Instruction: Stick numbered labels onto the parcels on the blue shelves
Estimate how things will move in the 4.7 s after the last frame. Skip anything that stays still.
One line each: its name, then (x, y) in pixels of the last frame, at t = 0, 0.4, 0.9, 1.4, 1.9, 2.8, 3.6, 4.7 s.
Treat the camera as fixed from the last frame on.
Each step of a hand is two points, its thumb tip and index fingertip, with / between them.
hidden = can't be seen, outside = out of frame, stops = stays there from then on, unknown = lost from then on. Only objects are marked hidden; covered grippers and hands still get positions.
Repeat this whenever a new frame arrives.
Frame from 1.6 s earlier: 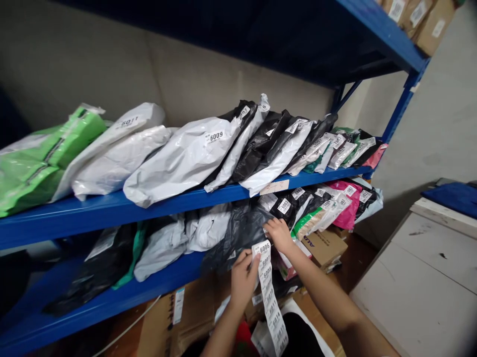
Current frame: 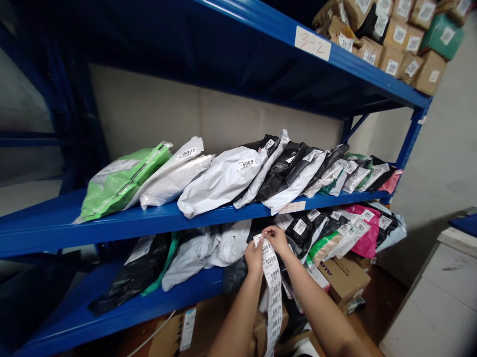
strip of numbered labels: (274, 290) (277, 296) (252, 306) (246, 312) (246, 315) (253, 281) (246, 288) (241, 318)
small white plastic parcel: (233, 243) (233, 243) (231, 247) (228, 248) (225, 251) (226, 247) (224, 247) (231, 245)
right hand: (262, 233)/(262, 233) (264, 237)/(262, 237) (246, 237)/(234, 228) (234, 234)/(235, 226) (237, 242)/(236, 231) (237, 241)/(233, 233) (237, 239)/(233, 232) (231, 263)/(228, 266)

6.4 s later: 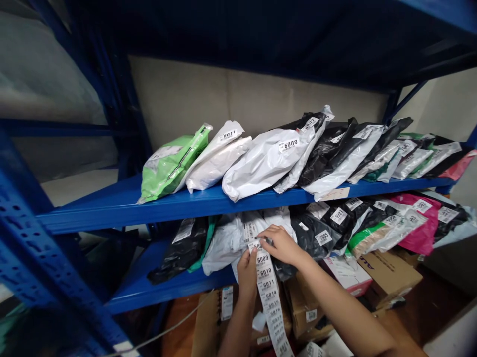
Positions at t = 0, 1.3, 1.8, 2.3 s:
strip of numbered labels: (270, 297) (284, 316) (262, 325) (247, 310)
left hand: (257, 249)/(259, 247) (271, 253)/(269, 250) (252, 275)/(252, 276) (231, 247)/(233, 250)
right hand: (263, 243)/(257, 240) (268, 235)/(266, 237) (260, 235)/(249, 225) (233, 245)/(234, 244)

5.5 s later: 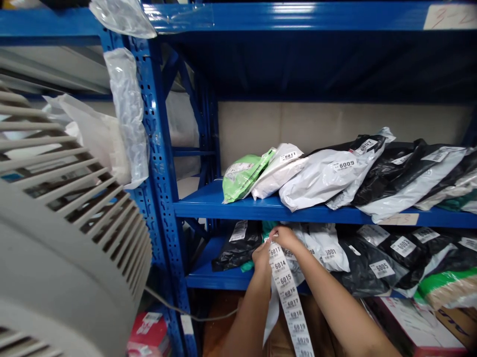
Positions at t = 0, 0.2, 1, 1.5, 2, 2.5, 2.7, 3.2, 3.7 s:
strip of numbered labels: (288, 296) (293, 292) (259, 303) (257, 300) (237, 308) (237, 310) (240, 313) (242, 316) (241, 306)
black parcel with white shipping label: (238, 246) (238, 246) (237, 256) (237, 257) (239, 256) (239, 256) (239, 258) (241, 259) (252, 254)
right hand: (273, 238)/(270, 238) (273, 236)/(271, 238) (260, 248)/(261, 242) (263, 248)/(264, 245) (264, 246)/(264, 244) (265, 246)/(265, 245) (264, 248)/(265, 245) (264, 249)/(266, 249) (268, 235)/(267, 236)

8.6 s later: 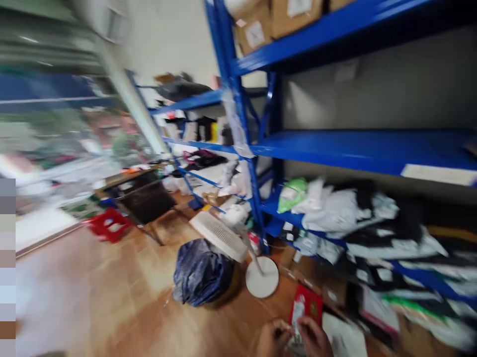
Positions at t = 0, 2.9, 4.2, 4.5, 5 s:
strip of numbered labels: (296, 337) outside outside outside outside
right hand: (295, 320)/(293, 320) outside outside outside unknown

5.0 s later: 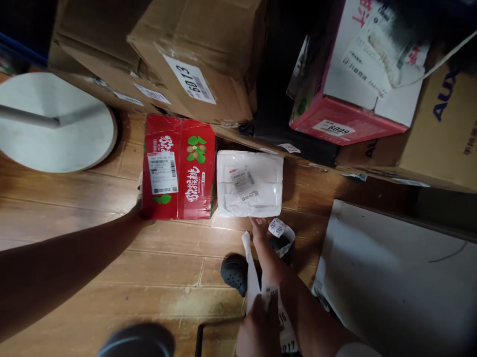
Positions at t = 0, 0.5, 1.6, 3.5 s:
strip of numbered labels: (279, 315) (261, 297) (246, 284) (325, 354)
left hand: (273, 297)/(271, 308) (249, 282)/(245, 285) (237, 278)/(237, 280) outside

